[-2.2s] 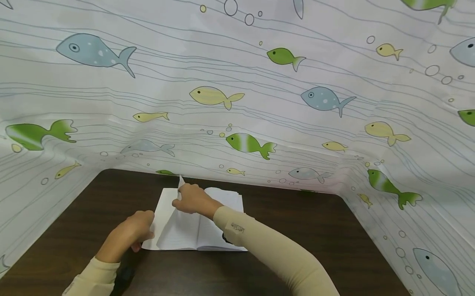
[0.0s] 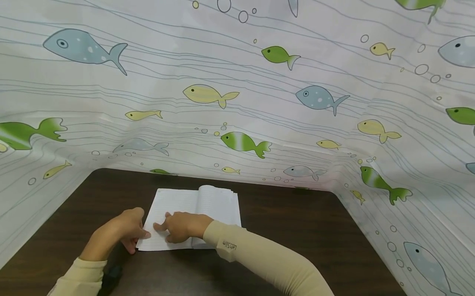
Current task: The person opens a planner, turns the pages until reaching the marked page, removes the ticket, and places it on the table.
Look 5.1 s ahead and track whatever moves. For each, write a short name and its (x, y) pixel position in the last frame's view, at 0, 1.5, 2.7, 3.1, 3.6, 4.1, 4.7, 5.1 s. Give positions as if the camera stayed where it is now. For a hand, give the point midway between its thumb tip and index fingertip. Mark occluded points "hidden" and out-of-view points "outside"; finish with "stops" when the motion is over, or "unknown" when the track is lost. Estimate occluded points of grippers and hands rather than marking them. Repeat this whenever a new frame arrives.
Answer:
right hand: (153, 236) (189, 197) (209, 203) (213, 204) (217, 203) (217, 202) (229, 203) (231, 206)

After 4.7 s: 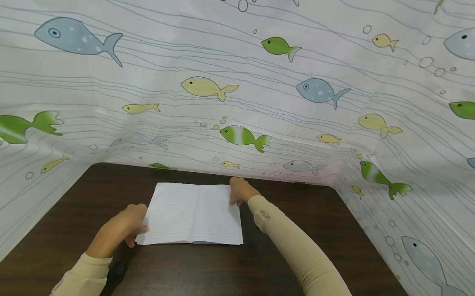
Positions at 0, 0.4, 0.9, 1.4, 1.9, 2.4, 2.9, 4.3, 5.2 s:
right hand: (228, 198) (230, 201) (229, 200) (230, 199) (227, 194) (221, 182) (205, 175) (166, 188) (157, 197)

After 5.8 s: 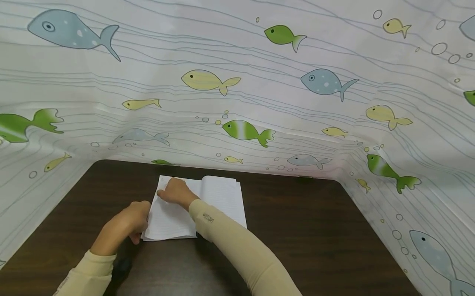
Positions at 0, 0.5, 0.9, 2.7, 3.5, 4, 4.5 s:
right hand: (159, 196) (150, 210) (148, 212) (171, 208) (195, 182) (209, 181) (215, 184)

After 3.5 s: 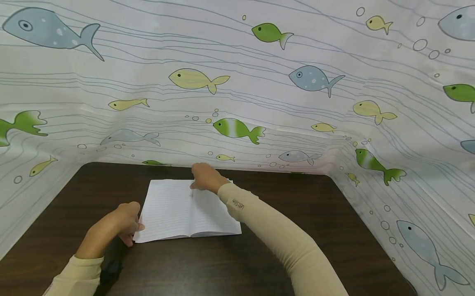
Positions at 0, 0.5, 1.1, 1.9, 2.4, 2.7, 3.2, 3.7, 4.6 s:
right hand: (187, 181) (201, 180) (207, 183) (211, 188) (211, 188) (211, 188) (213, 189) (216, 185) (217, 182)

